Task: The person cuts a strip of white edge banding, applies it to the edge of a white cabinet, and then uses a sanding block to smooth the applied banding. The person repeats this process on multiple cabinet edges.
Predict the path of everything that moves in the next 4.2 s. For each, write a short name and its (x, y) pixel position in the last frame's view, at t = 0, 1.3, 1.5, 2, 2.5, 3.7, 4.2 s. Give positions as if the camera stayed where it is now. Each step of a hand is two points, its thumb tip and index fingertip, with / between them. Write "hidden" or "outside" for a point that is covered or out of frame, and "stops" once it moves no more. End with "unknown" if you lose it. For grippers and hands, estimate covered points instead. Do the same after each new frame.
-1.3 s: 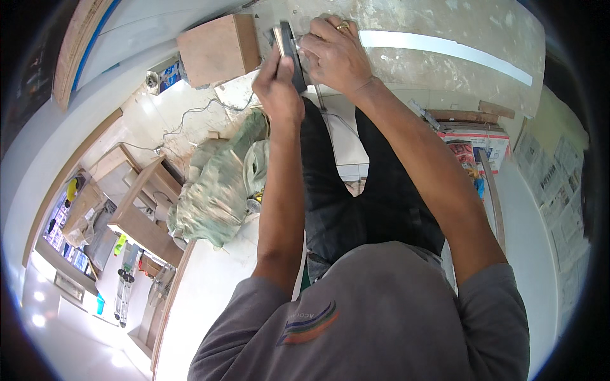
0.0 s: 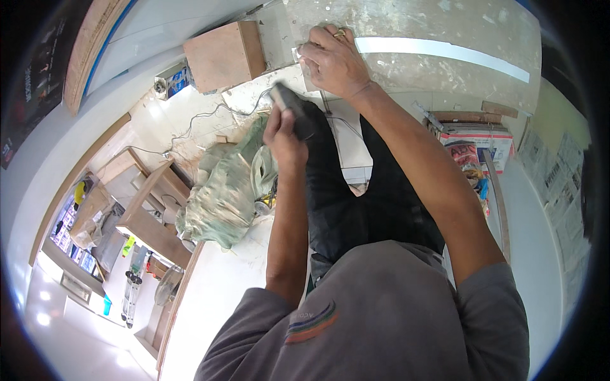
white edge banding strip: (427, 48) hidden hidden (50, 277) (64, 171) hidden hidden
dark sanding block: (292, 110) (355, 48) (367, 58) (351, 68) (351, 68) hidden hidden
left hand: (290, 110)/(285, 96) (379, 115)/(375, 79) (282, 226)/(354, 129) (160, 231)/(190, 206) (141, 180)/(145, 168) unknown

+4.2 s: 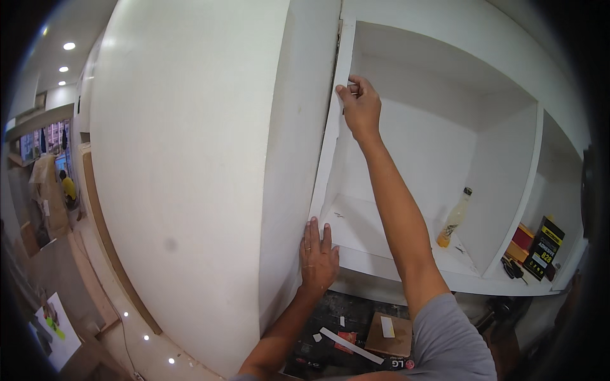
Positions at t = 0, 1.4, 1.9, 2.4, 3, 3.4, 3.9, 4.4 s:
white edge banding strip: (329, 138) (319, 200) (318, 203) (323, 169) (331, 133) (330, 136) (329, 139) (324, 168)
left hand: (336, 248)/(327, 225) (332, 262)/(321, 239) stops

